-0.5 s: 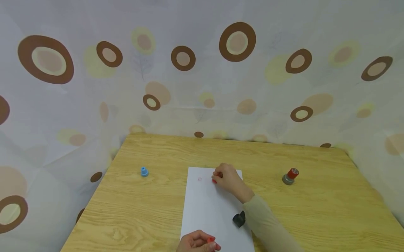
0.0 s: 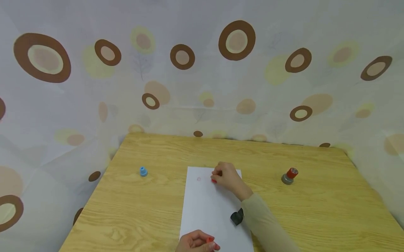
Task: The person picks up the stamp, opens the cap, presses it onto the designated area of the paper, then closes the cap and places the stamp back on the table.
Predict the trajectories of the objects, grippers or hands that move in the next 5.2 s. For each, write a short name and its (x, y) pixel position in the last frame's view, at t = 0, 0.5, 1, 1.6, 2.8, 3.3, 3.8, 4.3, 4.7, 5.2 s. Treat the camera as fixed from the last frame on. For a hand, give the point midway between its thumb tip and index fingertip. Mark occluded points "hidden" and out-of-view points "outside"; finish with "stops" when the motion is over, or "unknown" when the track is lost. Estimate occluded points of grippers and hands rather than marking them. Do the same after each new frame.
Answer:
small red stamp: (214, 180) (214, 180) (214, 180) (214, 180) (219, 174) (209, 200) (202, 226) (201, 228) stops
small red stamp cap: (211, 241) (211, 241) (211, 241) (210, 240) (209, 239) (205, 232) (204, 233) stops
left hand: (219, 235) (220, 236) (219, 235) (218, 235) (218, 233) (212, 224) (210, 223) (207, 222) (205, 226) (205, 226)
right hand: (217, 175) (217, 175) (216, 175) (216, 175) (221, 170) (212, 194) (205, 217) (205, 219) (205, 222) (205, 224)

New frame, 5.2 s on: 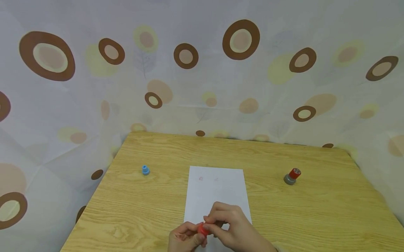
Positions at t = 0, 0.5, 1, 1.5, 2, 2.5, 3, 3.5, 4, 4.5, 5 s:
small red stamp: (203, 229) (205, 229) (205, 224) (207, 226) (206, 227) (185, 208) (171, 180) (166, 175) (166, 170) stops
small red stamp cap: (204, 233) (205, 234) (204, 230) (207, 231) (206, 232) (186, 212) (171, 183) (166, 178) (166, 173) stops
left hand: (207, 226) (209, 226) (210, 225) (213, 227) (213, 225) (195, 206) (180, 180) (175, 174) (175, 169) (171, 171) (199, 213)
right hand: (208, 223) (209, 223) (206, 220) (207, 220) (206, 221) (212, 219) (214, 238) (214, 239) (213, 238) (214, 238) (232, 209)

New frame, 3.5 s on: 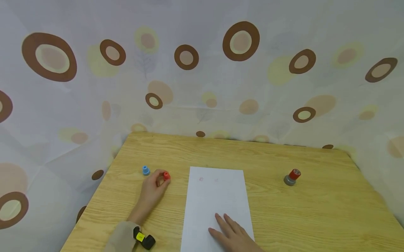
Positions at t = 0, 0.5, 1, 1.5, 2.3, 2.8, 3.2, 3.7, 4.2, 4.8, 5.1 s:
large red and grey stamp: (294, 175) (294, 175) (294, 175) (294, 175) (294, 175) (291, 173) (289, 173) (269, 184) (240, 210) (221, 228) (220, 229)
translucent grey stamp cap: (289, 181) (289, 181) (289, 181) (289, 181) (289, 181) (285, 180) (283, 179) (262, 190) (233, 215) (213, 235) (212, 236)
left hand: (175, 174) (175, 169) (171, 171) (199, 213) (223, 239) (220, 236) (218, 234) (217, 234) (218, 224) stops
right hand: (214, 239) (213, 239) (214, 239) (232, 209) (288, 162) (290, 170) (287, 169) (266, 179) (238, 204) (219, 222) (217, 222)

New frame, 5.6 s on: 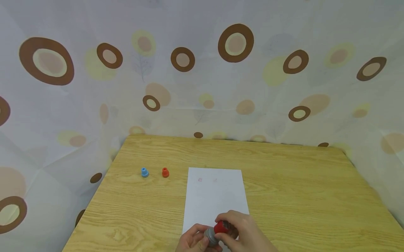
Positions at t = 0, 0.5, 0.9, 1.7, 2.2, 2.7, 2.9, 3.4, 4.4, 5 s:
large red and grey stamp: (220, 228) (248, 202) (244, 192) (231, 172) stops
right hand: (218, 225) (242, 203) (243, 189) (231, 169) stops

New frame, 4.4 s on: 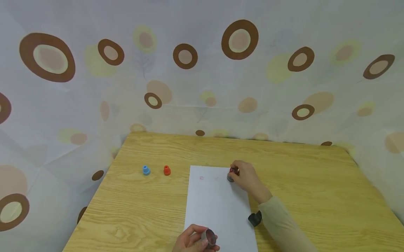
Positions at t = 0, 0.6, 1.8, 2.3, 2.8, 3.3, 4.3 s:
large red and grey stamp: (233, 173) (233, 173) (234, 173) (241, 166) (224, 188) (209, 211) (207, 223)
translucent grey stamp cap: (209, 238) (208, 238) (209, 239) (210, 240) (204, 226) (202, 223) (200, 230)
left hand: (214, 229) (213, 228) (213, 230) (215, 230) (208, 220) (208, 216) (208, 223)
right hand: (233, 170) (233, 170) (233, 170) (240, 164) (225, 183) (211, 206) (208, 218)

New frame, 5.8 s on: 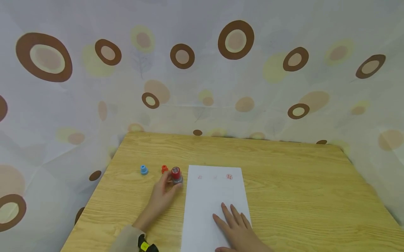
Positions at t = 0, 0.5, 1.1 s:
large red and grey stamp: (176, 174) (183, 167) hidden
translucent grey stamp cap: (177, 180) (183, 173) hidden
left hand: (186, 176) (191, 169) unknown

